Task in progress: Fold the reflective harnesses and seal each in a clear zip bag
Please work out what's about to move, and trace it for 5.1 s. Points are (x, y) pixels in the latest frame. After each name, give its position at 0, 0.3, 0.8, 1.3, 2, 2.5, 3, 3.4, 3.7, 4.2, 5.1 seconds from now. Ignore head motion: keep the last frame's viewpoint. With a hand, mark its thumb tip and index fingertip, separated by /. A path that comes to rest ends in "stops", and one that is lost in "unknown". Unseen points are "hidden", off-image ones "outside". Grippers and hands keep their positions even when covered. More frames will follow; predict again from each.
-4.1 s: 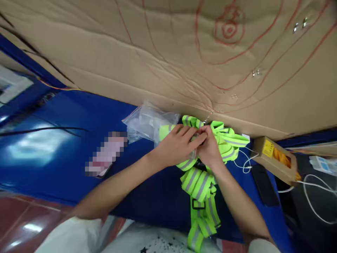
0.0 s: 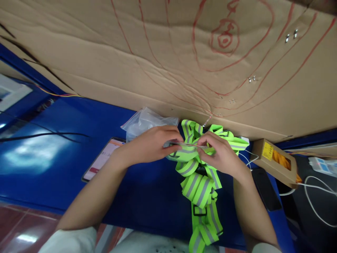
clear zip bag with folded harness: (185, 151) (186, 151) (187, 152) (187, 151) (192, 153) (191, 154) (191, 148) (190, 149) (190, 150) (189, 149) (191, 152)
left hand: (182, 148)/(183, 147) (182, 148)/(185, 145) (185, 146)/(186, 148) (183, 145)/(183, 145) (191, 146)/(192, 148) (190, 144)/(192, 145) (187, 138)/(188, 139) (188, 140)/(189, 141) (190, 142)/(190, 142) (189, 140)/(190, 140) (192, 144)/(192, 144)
right hand: (199, 149)/(200, 150) (200, 149)/(200, 149) (194, 151)/(195, 150) (196, 151)/(197, 151) (197, 149)/(196, 150) (197, 147)/(196, 147) (204, 146)/(202, 146) (203, 147)/(203, 148) (201, 147)/(201, 147) (203, 147)/(202, 148) (195, 147)/(194, 146)

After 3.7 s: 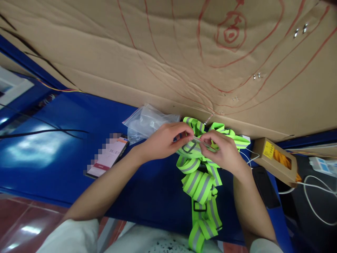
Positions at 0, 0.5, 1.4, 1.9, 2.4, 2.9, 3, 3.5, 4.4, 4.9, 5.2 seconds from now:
clear zip bag with folded harness: (192, 147) (191, 146) (193, 149) (196, 150) (106, 110) (100, 120) stops
neon reflective harness with black buckle: (202, 200) (202, 200) (202, 200) (202, 200) (202, 200) (199, 190) (197, 184) (190, 178) (190, 176) (184, 177) (187, 184)
pile of empty clear zip bags: (147, 121) (147, 121) (147, 121) (147, 121) (147, 121) (152, 125) (152, 130) (154, 149) (148, 141) stops
left hand: (192, 139)/(192, 139) (191, 137)/(192, 137) (194, 141)/(194, 141) (201, 163)/(206, 137) (116, 106)/(107, 104) (170, 136)/(173, 125) (170, 135)/(172, 125) (169, 161)/(173, 154) (181, 176)/(192, 156) (179, 159)/(178, 150) (184, 172)/(185, 163)
right hand: (203, 145)/(203, 145) (205, 144)/(203, 145) (197, 144)/(196, 144) (204, 145)/(201, 144) (224, 159)/(218, 155) (188, 233)/(183, 212) (190, 217)/(184, 202) (191, 183)/(191, 170) (207, 187)/(201, 184) (192, 179)/(197, 163) (188, 186)/(191, 171)

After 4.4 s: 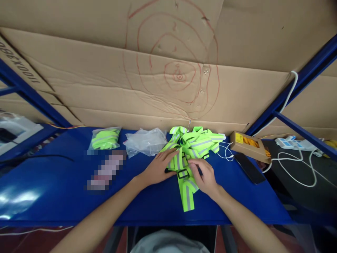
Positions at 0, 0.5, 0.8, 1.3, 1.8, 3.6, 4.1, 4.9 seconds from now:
neon reflective harness with black buckle: (183, 172) (178, 175) (181, 179) (186, 181) (185, 188) (164, 157) (160, 157) (167, 179)
left hand: (175, 173)/(180, 152) (169, 154)/(169, 151) (173, 158)/(175, 158) (178, 179)/(177, 152) (175, 170)/(175, 165) outside/(20, 138) outside (50, 138)/(78, 140)
right hand: (192, 165)/(188, 164) (183, 170)/(184, 153) (180, 174)/(179, 159) (189, 160)/(186, 158) (195, 170)/(195, 153) (281, 131)/(280, 128) (283, 142)/(284, 140) (249, 164)/(250, 156)

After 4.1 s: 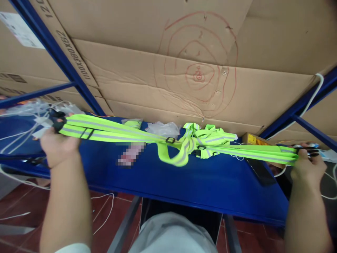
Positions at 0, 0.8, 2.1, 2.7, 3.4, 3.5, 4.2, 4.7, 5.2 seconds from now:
neon reflective harness with black buckle: (176, 145) (182, 163) (182, 166) (178, 168) (191, 165) (191, 162) (190, 154) (192, 154) (199, 147)
left hand: (62, 116)/(56, 122) (102, 119)/(118, 123) (90, 94)/(109, 99) (128, 96)/(138, 102) (171, 96)/(172, 95) (188, 115)/(182, 104) (197, 130)/(197, 113) (199, 132)/(198, 113) (207, 126)/(206, 127)
right hand: (301, 147)/(302, 145) (260, 163)/(261, 156) (241, 167)/(245, 158) (241, 164)/(238, 157) (262, 109)/(252, 109) (243, 111)/(241, 107) (207, 128)/(199, 112) (202, 141)/(198, 118) (215, 121)/(217, 102)

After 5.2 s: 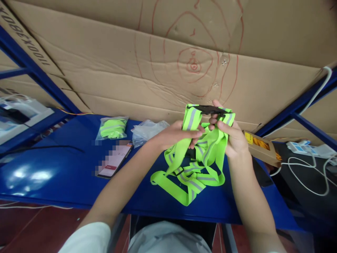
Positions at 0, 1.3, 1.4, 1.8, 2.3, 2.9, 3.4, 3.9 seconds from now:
left hand: (206, 131)/(204, 130) (206, 154)/(209, 142) (206, 155)/(209, 144) (206, 149)/(205, 143) (212, 156)/(212, 153) (207, 155)/(205, 154) (206, 156)/(206, 157) (204, 158)/(208, 160)
right hand: (216, 124)/(217, 99) (207, 120)/(205, 121) (206, 120)/(204, 119) (190, 137)/(193, 133) (197, 125)/(199, 130) (204, 117)/(200, 125) (196, 131)/(197, 128) (203, 127)/(196, 135)

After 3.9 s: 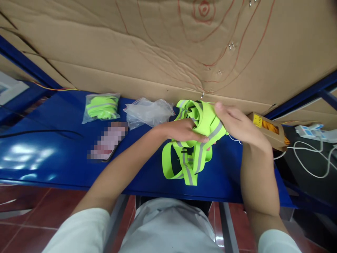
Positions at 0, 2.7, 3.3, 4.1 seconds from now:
neon reflective harness with black buckle: (197, 138) (235, 117) (242, 110) (230, 116)
left hand: (211, 143)/(213, 145) (193, 138)/(196, 131) (183, 96)/(178, 96) (180, 128)/(185, 114)
right hand: (213, 105)/(201, 116) (263, 86)/(253, 95) (291, 81)/(279, 84) (246, 95)/(241, 104)

